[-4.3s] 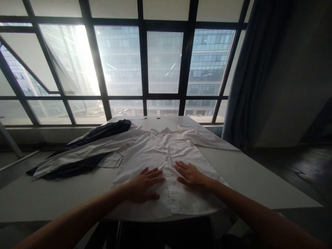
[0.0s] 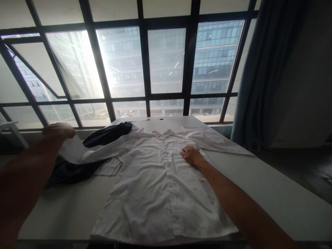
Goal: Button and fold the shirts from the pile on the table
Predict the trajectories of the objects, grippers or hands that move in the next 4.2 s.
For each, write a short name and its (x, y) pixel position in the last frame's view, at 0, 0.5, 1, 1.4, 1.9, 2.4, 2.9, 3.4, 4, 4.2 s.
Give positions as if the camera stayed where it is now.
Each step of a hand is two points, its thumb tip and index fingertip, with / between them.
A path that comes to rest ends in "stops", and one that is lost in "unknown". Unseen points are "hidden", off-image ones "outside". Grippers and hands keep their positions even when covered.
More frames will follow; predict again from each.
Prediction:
white button-up shirt: hidden (165, 174) (164, 184) (165, 175) (167, 174) (167, 174) (166, 174) (166, 175) (166, 173) (167, 173)
right hand: (182, 152)/(183, 151) (177, 153)/(176, 150) (173, 163)/(166, 156) (179, 172)/(181, 167) (196, 177)/(191, 169) (202, 174)/(199, 167) (202, 173)/(203, 165) (180, 169)/(179, 162) (182, 181)/(182, 174) (188, 179)/(188, 179)

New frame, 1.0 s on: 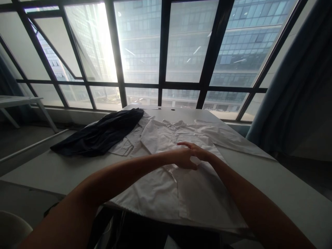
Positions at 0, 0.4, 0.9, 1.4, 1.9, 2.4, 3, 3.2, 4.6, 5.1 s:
white button-up shirt: (171, 172) (172, 163) (174, 163) (173, 163) (173, 163) (172, 164) (173, 162) (175, 162) (176, 164) (177, 161)
left hand: (200, 171)/(201, 162) (154, 130)/(151, 129) (148, 132)/(144, 133) (148, 132)/(143, 134) (147, 130)/(144, 130) (159, 133)/(155, 130) (159, 130)/(157, 127) (159, 130)/(157, 127) (163, 136)/(163, 132) (164, 138)/(163, 133)
right hand: (184, 153)/(177, 146) (190, 162)/(192, 158) (207, 170)/(201, 161) (213, 169)/(210, 161) (212, 168)/(214, 160) (189, 160)/(189, 153) (191, 172)/(192, 165) (198, 170)/(197, 170) (231, 138)/(232, 143) unknown

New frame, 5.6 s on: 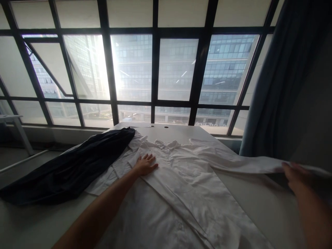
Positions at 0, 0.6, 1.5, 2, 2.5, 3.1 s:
white button-up shirt: (174, 190) (169, 209) (167, 202) (167, 199) (169, 197) (165, 186)
left hand: (157, 165)/(156, 159) (145, 163)/(148, 170) (131, 224)/(145, 195) (150, 190)/(155, 177) (148, 191)/(154, 178) (150, 154)/(149, 149)
right hand: (276, 151)/(284, 151) (156, 210)/(145, 195) (170, 184)/(171, 179) (197, 168)/(194, 164) (198, 165)/(197, 164) (183, 151)/(185, 147)

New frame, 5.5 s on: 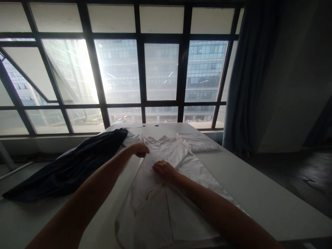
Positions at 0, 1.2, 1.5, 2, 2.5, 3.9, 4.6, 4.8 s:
white button-up shirt: (169, 185) (172, 178) (172, 178) (172, 178) (172, 178) hidden (160, 165) (159, 164)
left hand: (148, 153)/(146, 154) (155, 159)/(156, 154) (155, 159)/(154, 154) (156, 156)/(155, 152) (154, 145)/(152, 143) (158, 174)/(155, 166) (156, 168)/(157, 171) (156, 169)/(158, 166)
right hand: (153, 167)/(153, 171) (147, 193)/(144, 182) (150, 237)/(130, 206) (145, 222)/(129, 200) (148, 193)/(136, 178) unknown

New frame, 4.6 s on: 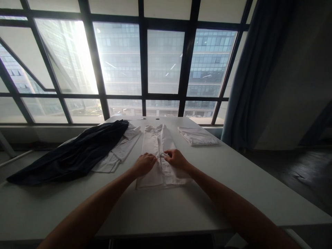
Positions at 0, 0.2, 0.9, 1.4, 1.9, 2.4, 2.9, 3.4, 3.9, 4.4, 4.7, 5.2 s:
white button-up shirt: (161, 156) (160, 155) (161, 154) (161, 154) (161, 154) (164, 173) (162, 161) stops
left hand: (158, 159)/(158, 162) (158, 160)/(159, 158) (162, 173)/(165, 162) (165, 179)/(169, 166) (166, 179)/(170, 171) (158, 160)/(158, 163) (157, 149)/(155, 151) (159, 139)/(158, 136) (156, 137)/(154, 134) (157, 141)/(155, 138) (156, 138)/(154, 135) (162, 142)/(164, 138)
right hand: (165, 157)/(163, 153) (163, 163)/(159, 161) (167, 164)/(165, 154) (168, 169)/(167, 155) (172, 165)/(171, 161) (164, 148)/(167, 150) (163, 144)/(163, 140) (162, 140)/(161, 134) (162, 136)/(165, 131) (163, 134)/(166, 131) (162, 149)/(163, 144) (161, 143)/(162, 140)

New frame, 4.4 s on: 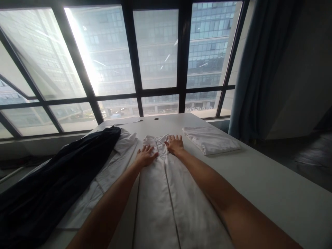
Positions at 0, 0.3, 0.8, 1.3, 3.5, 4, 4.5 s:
white button-up shirt: (167, 181) (167, 181) (167, 181) (167, 181) (163, 174) (160, 174) (161, 177)
left hand: (158, 154)/(154, 148) (157, 149)/(154, 144) (165, 154)/(166, 148) (158, 168)/(159, 161) unknown
right hand: (165, 143)/(168, 137) (165, 168)/(167, 157) (164, 158)/(165, 151) (171, 168)/(169, 162) (175, 135)/(173, 140) (170, 146)/(168, 148) (169, 153)/(173, 145)

